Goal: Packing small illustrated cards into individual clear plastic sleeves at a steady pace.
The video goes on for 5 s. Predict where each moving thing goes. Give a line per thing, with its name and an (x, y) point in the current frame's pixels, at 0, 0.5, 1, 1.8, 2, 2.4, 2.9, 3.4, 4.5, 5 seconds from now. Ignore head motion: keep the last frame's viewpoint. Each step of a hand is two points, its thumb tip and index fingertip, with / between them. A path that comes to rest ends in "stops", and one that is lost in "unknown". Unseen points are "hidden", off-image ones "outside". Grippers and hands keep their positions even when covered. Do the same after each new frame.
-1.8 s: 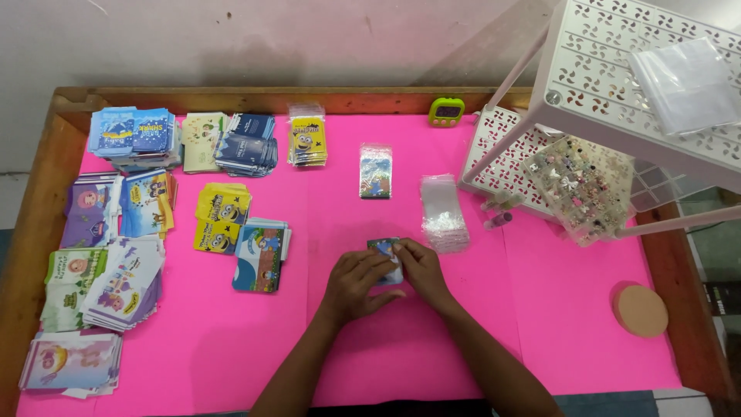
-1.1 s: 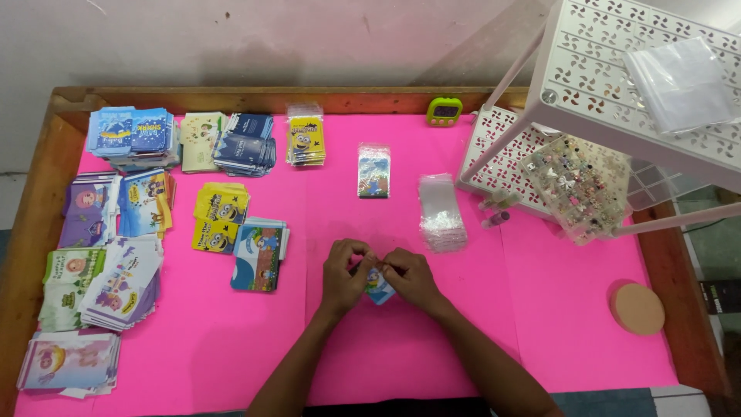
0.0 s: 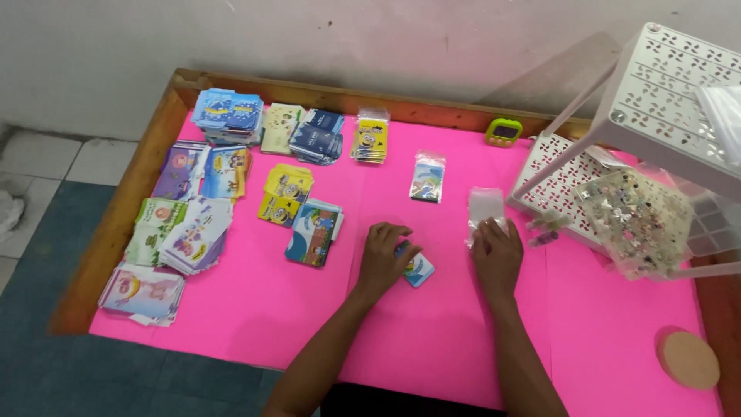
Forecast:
folded blue cartoon card: (413, 265) (412, 272) (406, 264) (408, 263) (418, 258) (419, 256) (426, 252) (422, 255) (416, 239) (421, 238)
clear plastic sleeve: (486, 215) (485, 225) (402, 234) (397, 224) (397, 222) (395, 225) (400, 223) (401, 220) (402, 219) (417, 221)
left hand: (421, 248)/(411, 232) (420, 249)/(417, 245) (385, 226)/(397, 220) (384, 219)/(388, 215) (382, 217)/(386, 215) (401, 226)/(403, 222) (387, 221)/(392, 218) (387, 221)/(392, 219) (411, 233)/(401, 213) (410, 231)/(405, 224)
right hand: (477, 232)/(482, 223) (486, 233)/(488, 228) (425, 255)/(430, 234) (404, 270)/(413, 245) (415, 261)/(421, 246) (419, 256)/(424, 248) (426, 255)/(432, 244) (424, 259)/(429, 247) (429, 256)/(428, 248) (433, 257)/(433, 249)

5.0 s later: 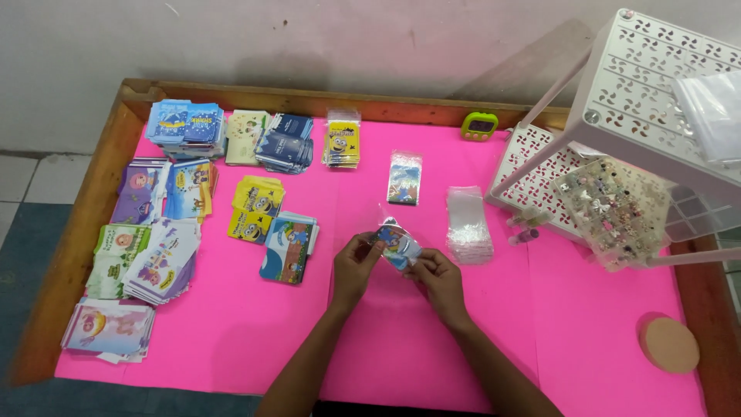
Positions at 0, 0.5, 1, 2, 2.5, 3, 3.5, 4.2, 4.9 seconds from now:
clear plastic sleeve: (391, 231) (397, 238) (413, 249) (416, 258) (415, 258) (409, 262) (392, 230) (407, 234) (408, 232)
left hand: (384, 242)/(379, 235) (388, 245)/(382, 232) (394, 251)/(390, 247) (397, 252)/(393, 250) (394, 252)/(392, 248) (377, 242)/(379, 238) (390, 253)/(384, 251) (396, 249)/(392, 245) (400, 256)/(397, 248)
right hand: (412, 264)/(412, 255) (414, 262)/(412, 256) (412, 260)/(418, 263) (414, 259)/(422, 259) (411, 258)/(418, 258) (409, 268)/(415, 261) (434, 244)/(420, 242) (412, 256)/(412, 252) (400, 259)/(407, 247)

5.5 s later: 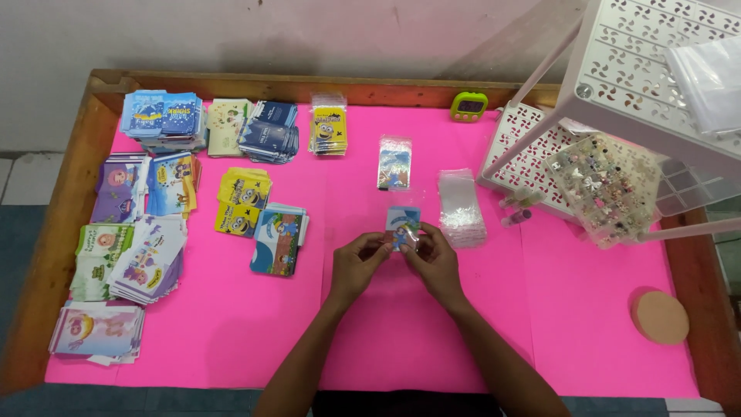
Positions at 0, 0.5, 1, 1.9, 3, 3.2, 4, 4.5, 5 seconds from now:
folded blue cartoon card: (403, 228) (399, 230) (397, 170) (388, 169) stops
clear plastic sleeve: (404, 221) (400, 223) (398, 162) (389, 163) stops
left hand: (393, 247)/(388, 238) (393, 251)/(387, 242) (375, 238)/(375, 230) (373, 242)/(378, 237) (373, 243)/(379, 238) (373, 242)/(379, 238) (300, 228)/(290, 226) (294, 224)/(290, 231) (290, 219)/(286, 229)
right hand: (402, 250)/(415, 225) (418, 236)/(413, 229) (406, 187)/(415, 171) (376, 188)/(386, 170) (362, 195)/(369, 178) (363, 196)/(369, 178) (371, 276)/(375, 252) stops

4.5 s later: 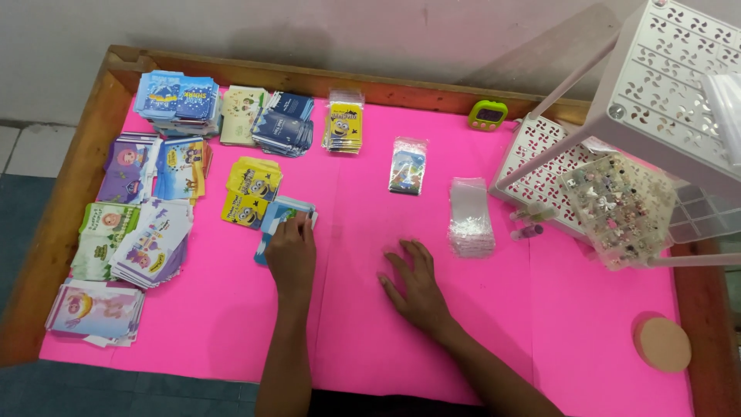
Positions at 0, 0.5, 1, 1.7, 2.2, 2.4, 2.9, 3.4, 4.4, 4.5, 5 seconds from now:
unfolded cartoon card with white back: (284, 232) (284, 233) (396, 284) (402, 265) (386, 258) (387, 256) (386, 255) (388, 255) (383, 256) (382, 257) (388, 255)
small purple tube: (527, 233) (527, 233) (527, 233) (527, 233) (527, 241) (455, 254) (419, 281) (417, 284) (402, 240) (404, 241) (416, 283)
left hand: (307, 221)/(301, 228) (303, 215)/(298, 226) (394, 249)/(382, 265) (414, 265)/(407, 245) (399, 261)/(402, 245) (398, 260)/(405, 245) (398, 260)/(404, 245) (399, 259)/(395, 240) stops
right hand: (382, 277)/(386, 253) (381, 279)/(386, 255) (450, 246)/(412, 243) (507, 233)/(545, 232) (513, 235)/(528, 237) (437, 256)/(453, 247) (409, 284)/(408, 272) (407, 285)/(406, 277) (394, 238)/(395, 232) (395, 240)/(397, 233) (408, 283)/(407, 276)

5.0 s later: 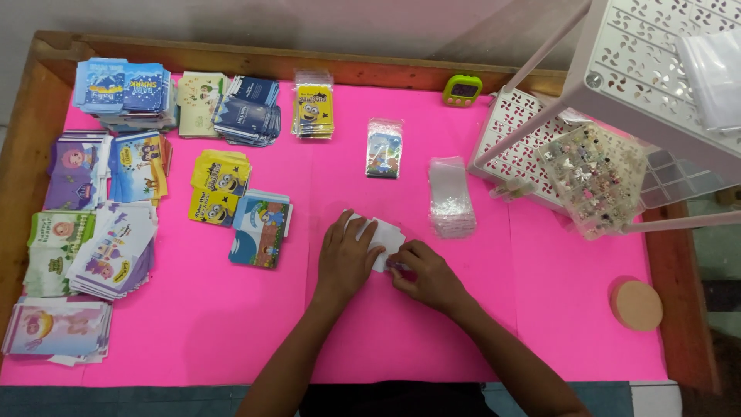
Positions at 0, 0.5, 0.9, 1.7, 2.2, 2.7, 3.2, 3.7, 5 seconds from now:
small purple tube: (401, 266) (399, 271) (393, 231) (405, 234) (408, 247) (403, 233) (391, 225) (408, 240) (391, 229)
left hand: (382, 246)/(373, 225) (382, 247)/(373, 225) (382, 247)/(371, 229) (383, 246)/(372, 230) (383, 246)/(371, 231) (383, 246)/(370, 234) (383, 247)/(369, 236) (383, 246)/(370, 236) (362, 239)/(360, 228)
right hand: (392, 267)/(391, 260) (391, 274)/(390, 267) (383, 230)/(385, 223) (395, 236)/(399, 229) (401, 250)/(402, 243) (393, 235)/(397, 227) (382, 225)/(383, 219) (398, 242)/(401, 234) (383, 229)/(384, 221)

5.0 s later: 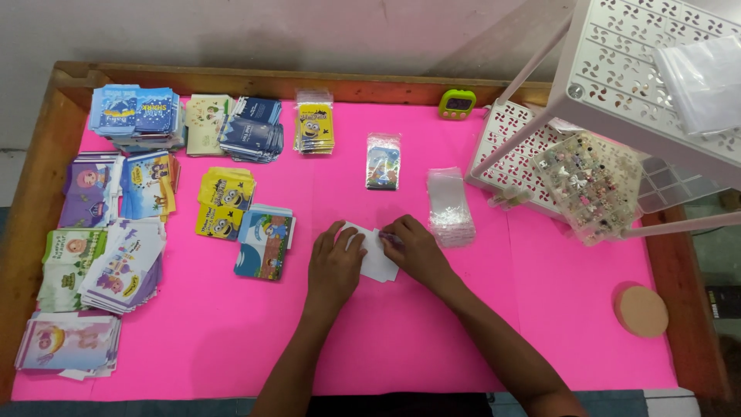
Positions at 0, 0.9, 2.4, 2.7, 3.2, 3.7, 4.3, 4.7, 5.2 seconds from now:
small purple tube: (391, 239) (402, 241) (388, 234) (403, 241) (408, 257) (403, 240) (386, 231) (408, 243) (410, 252)
left hand: (364, 248)/(361, 238) (348, 247)/(360, 240) (353, 248)/(367, 245) (358, 249)/(366, 244) (366, 250)/(366, 244) stops
right hand: (383, 239)/(385, 231) (393, 244)/(395, 236) (377, 234)/(381, 227) (394, 243)/(396, 235) (399, 264)/(402, 254) (393, 243)/(397, 235) (376, 232)/(378, 225) (397, 246)/(400, 238) (400, 256)/(403, 248)

